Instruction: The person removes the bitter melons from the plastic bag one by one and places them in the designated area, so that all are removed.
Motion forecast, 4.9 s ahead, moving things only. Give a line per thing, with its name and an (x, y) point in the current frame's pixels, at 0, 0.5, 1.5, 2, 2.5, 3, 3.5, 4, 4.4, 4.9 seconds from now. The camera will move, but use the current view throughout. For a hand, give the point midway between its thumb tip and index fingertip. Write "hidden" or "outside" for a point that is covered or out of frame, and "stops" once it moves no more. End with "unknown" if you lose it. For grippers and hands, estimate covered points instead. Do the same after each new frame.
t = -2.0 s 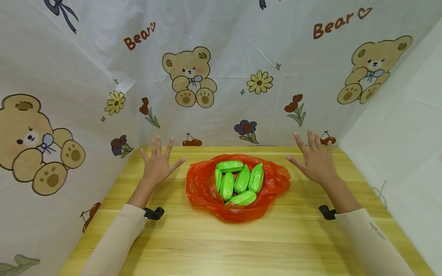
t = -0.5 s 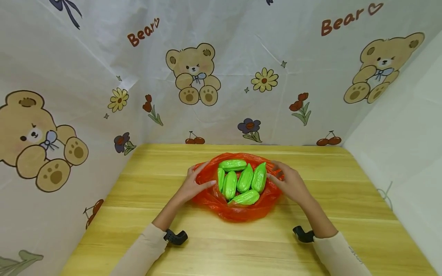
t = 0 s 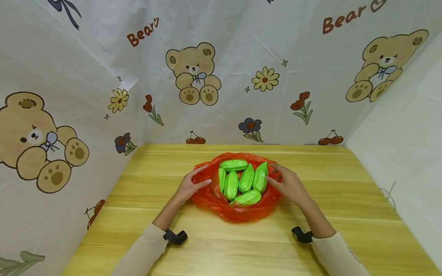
green bitter melon: (260, 178) (260, 178) (260, 178) (261, 176) (261, 176) (261, 176) (262, 175) (263, 172) (263, 169) (271, 165)
right hand: (270, 172) (267, 175) (264, 177) (264, 178) (266, 178) (267, 178) (267, 178) (268, 175) (272, 172) (281, 166)

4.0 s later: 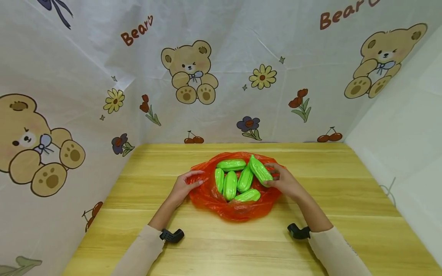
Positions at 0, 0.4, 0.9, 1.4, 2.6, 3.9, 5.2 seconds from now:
green bitter melon: (261, 171) (261, 168) (270, 163) (277, 164) (300, 157) (312, 162) (314, 172)
right hand: (267, 174) (270, 171) (279, 165) (289, 163) (316, 157) (329, 162) (329, 170)

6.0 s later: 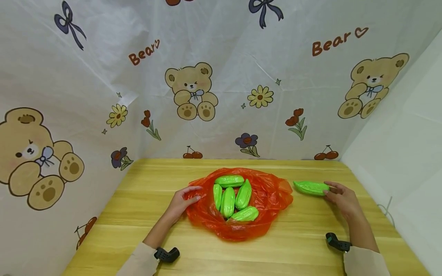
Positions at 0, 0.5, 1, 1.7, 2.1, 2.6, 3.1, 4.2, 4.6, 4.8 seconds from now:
right hand: (327, 187) (329, 185) (335, 177) (310, 170) (291, 177) (272, 192) (262, 203) (257, 213) stops

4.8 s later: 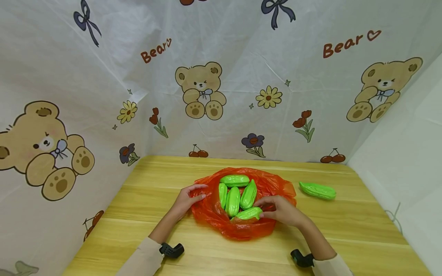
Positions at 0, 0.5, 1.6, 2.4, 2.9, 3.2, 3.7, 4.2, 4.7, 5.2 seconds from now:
green bitter melon: (249, 214) (249, 214) (251, 215) (253, 215) (256, 208) (260, 203) (262, 200) (265, 190) (278, 187) (294, 191)
right hand: (260, 213) (259, 213) (259, 217) (261, 216) (269, 206) (273, 202) (274, 199) (278, 192) (293, 190) (309, 195)

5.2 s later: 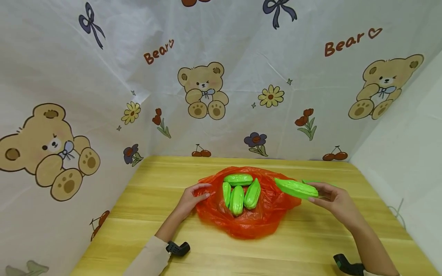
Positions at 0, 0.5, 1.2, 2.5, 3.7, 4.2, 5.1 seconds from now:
green bitter melon: (297, 189) (308, 193) (323, 196) (326, 200) stops
right hand: (312, 192) (324, 196) (337, 199) (342, 202) (343, 199) (344, 197) (311, 184)

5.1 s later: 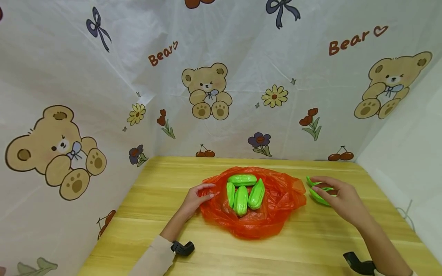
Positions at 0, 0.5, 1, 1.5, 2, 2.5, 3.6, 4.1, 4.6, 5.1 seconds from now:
right hand: (315, 185) (299, 187) (286, 186) (275, 187) (268, 188) (264, 191) (259, 193) (258, 193) (261, 195) (263, 194)

